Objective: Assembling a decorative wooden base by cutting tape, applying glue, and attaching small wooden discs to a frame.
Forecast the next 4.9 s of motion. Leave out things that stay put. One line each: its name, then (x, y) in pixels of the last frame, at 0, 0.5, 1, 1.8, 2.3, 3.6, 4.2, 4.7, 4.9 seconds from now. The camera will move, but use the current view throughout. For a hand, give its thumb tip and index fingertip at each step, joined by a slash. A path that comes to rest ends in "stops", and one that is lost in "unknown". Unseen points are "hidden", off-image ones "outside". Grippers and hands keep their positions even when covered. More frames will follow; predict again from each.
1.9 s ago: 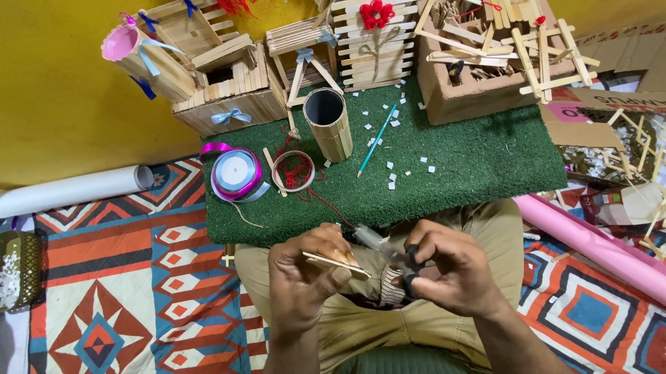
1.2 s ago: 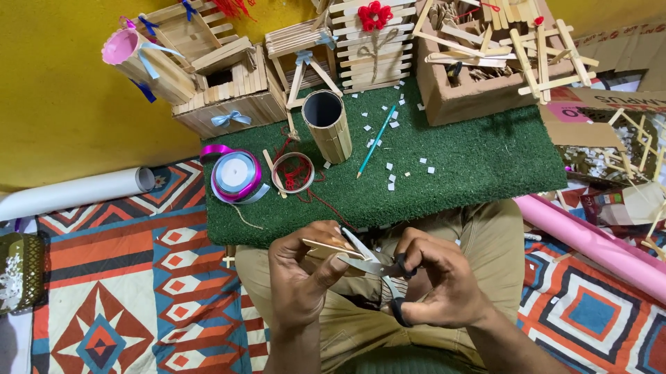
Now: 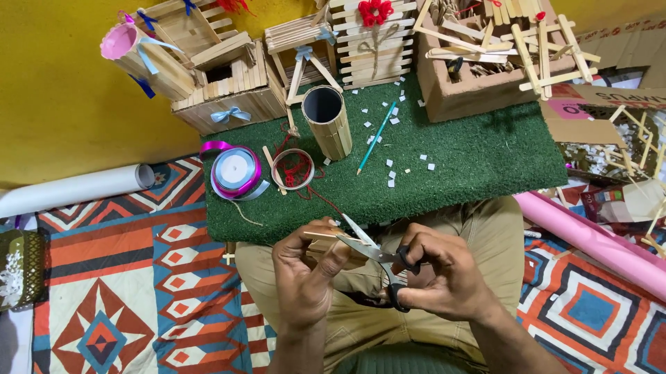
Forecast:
black-handled scissors: (381, 257) (385, 256) (387, 253) (388, 267) (388, 267) (386, 259) (385, 255) (401, 242) (393, 248)
left hand: (345, 254)/(339, 246) (341, 249)/(338, 242) (348, 250)/(345, 242) (351, 269)/(347, 250) (352, 271)/(344, 253) (347, 251)/(342, 240) (343, 248)/(338, 233) (339, 242)/(336, 233) (337, 243)/(336, 232)
right hand: (395, 294)/(413, 272) (396, 284)/(412, 273) (404, 300)/(420, 274) (407, 298)/(426, 275) (409, 297)/(428, 277) (404, 290)/(424, 270) (405, 286)/(422, 271) (406, 274)/(419, 266) (399, 292)/(412, 265)

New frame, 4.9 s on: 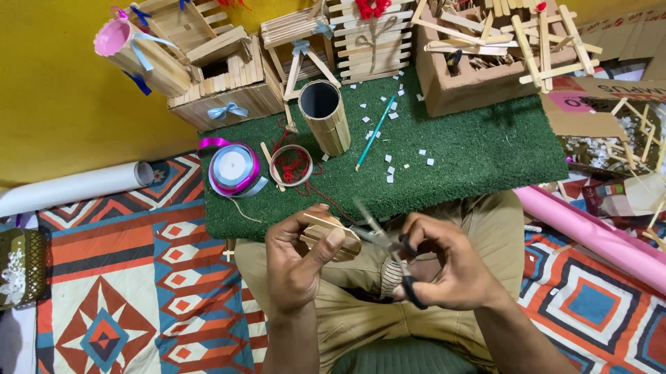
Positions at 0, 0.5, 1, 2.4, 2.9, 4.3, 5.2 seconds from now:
black-handled scissors: (391, 246) (384, 253) (385, 252) (384, 247) (385, 248) (400, 229) (390, 244)
cardboard and craft-stick disc: (331, 236) (331, 237) (334, 237) (340, 233) (343, 232) (330, 217) (349, 222)
left hand: (335, 241)/(334, 230) (344, 249)/(343, 237) (345, 249)/(342, 237) (361, 242)/(353, 228) (366, 247)/(354, 234) (359, 216)/(357, 198) (375, 238)/(352, 208)
right hand: (398, 291)/(411, 263) (400, 287)/(419, 266) (400, 282)/(422, 266) (385, 282)/(411, 254) (392, 283)/(420, 258) (402, 278)/(415, 249) (389, 294)/(393, 254)

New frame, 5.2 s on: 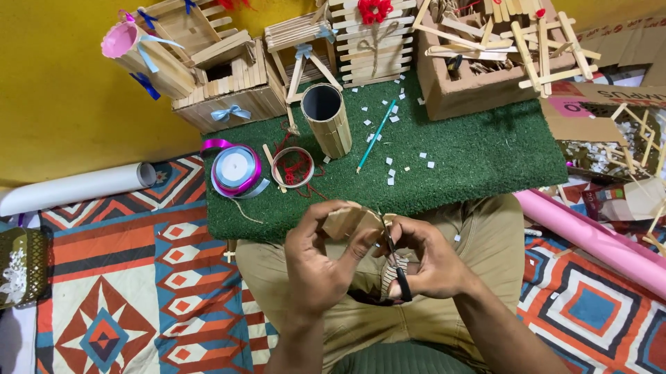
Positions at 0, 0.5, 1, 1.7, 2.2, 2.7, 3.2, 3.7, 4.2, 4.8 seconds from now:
black-handled scissors: (391, 245) (396, 262) (399, 278) (404, 281) (411, 251) (395, 245) (378, 238) stops
cardboard and craft-stick disc: (351, 222) (365, 271) (358, 292) (334, 282) (332, 226) (345, 209) (352, 222) (349, 227) stops
left hand: (376, 238)/(353, 209) (380, 264)/(362, 262) (358, 283)/(356, 288) (318, 290)/(340, 289) (336, 223)/(349, 217) (340, 227)/(344, 184) (359, 220)/(352, 198) (360, 225)/(351, 208) (363, 225)/(352, 209) (357, 224)/(347, 210)
right hand: (390, 295)/(394, 255) (386, 263)/(402, 242) (393, 269)/(412, 243) (396, 264)/(421, 239) (403, 288)/(415, 262) (384, 270)/(395, 257) (375, 279)/(391, 261) (388, 275)/(397, 261) (386, 273)/(396, 261) (387, 276)/(402, 268)

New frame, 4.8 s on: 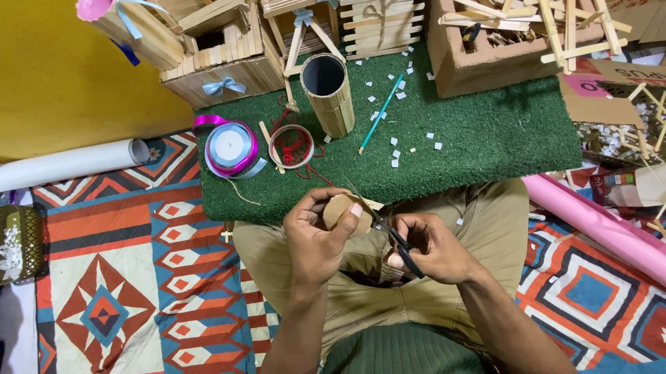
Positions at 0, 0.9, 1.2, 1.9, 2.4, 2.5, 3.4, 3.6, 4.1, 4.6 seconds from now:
left hand: (359, 210)/(348, 195) (362, 211)/(351, 196) (360, 211)/(350, 196) (359, 210)/(340, 186) (366, 214)/(348, 189) (366, 213)/(348, 187) (364, 206)/(341, 181) (365, 206)/(343, 182) (364, 205)/(341, 187) (364, 203)/(340, 187)
right hand: (389, 264)/(404, 256) (388, 263)/(404, 253) (385, 263)/(403, 255) (385, 258)/(402, 250) (379, 253)/(397, 251) (381, 249)/(398, 245) (393, 260)/(397, 251) (392, 256)/(395, 249) (384, 254)/(393, 249) (383, 248)/(396, 244)

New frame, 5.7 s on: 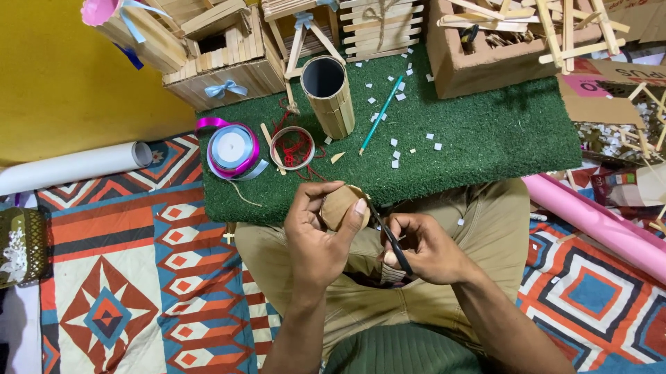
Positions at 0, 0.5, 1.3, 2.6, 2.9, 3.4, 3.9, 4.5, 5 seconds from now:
black-handled scissors: (380, 223) (391, 214) (382, 219) (384, 216) (389, 215) (389, 228) (391, 233) (415, 222) (413, 209)
cardboard and craft-stick disc: (343, 209) (335, 203) (345, 206) (346, 203) (323, 201) (340, 183) (348, 187) (340, 129) (365, 172)
left hand: (363, 208)/(343, 189) (356, 203)/(341, 177) (366, 210)/(339, 175) (362, 209)/(342, 180) (336, 200)/(328, 166) (377, 239)/(377, 201) (373, 222)/(369, 216) (378, 145)/(374, 135) (380, 182)/(356, 129)
right hand: (379, 257)/(393, 251) (387, 253)/(400, 245) (382, 254)/(395, 251) (388, 253)/(387, 245) (394, 246)/(390, 246) (424, 261)/(404, 256) (430, 260)/(412, 263) (440, 256)/(432, 254) (413, 243)/(409, 228)

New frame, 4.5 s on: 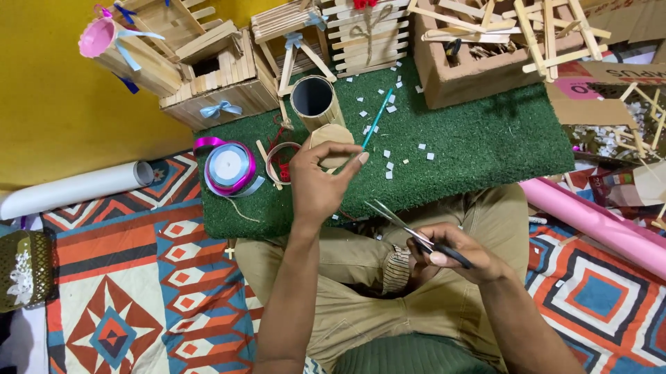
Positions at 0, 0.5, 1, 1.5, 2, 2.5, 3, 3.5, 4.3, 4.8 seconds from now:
black-handled scissors: (408, 231) (405, 219) (399, 216) (399, 226) (397, 225) (408, 214) (408, 219) (394, 222) (390, 224) (387, 222)
cardboard and craft-stick disc: (331, 144) (354, 185) (360, 201) (358, 205) (356, 204) (352, 197) (347, 202) (355, 203) (352, 207) (349, 208)
left hand: (368, 158)/(363, 149) (369, 194)/(345, 145) (372, 212)/(350, 168) (370, 214)/(345, 188) (367, 209)/(344, 186) (362, 205)/(334, 162) (357, 211)/(351, 171) (362, 212)/(351, 174) (359, 205)/(350, 179) (358, 204)/(345, 181)
right hand: (432, 264)/(426, 262) (406, 252)/(403, 237) (407, 257)/(410, 253) (401, 260)/(411, 254) (391, 255)/(412, 257) (398, 241)/(408, 230) (404, 249)/(411, 241) (401, 261)/(398, 253) (394, 260)/(404, 258) (391, 258)/(404, 256)

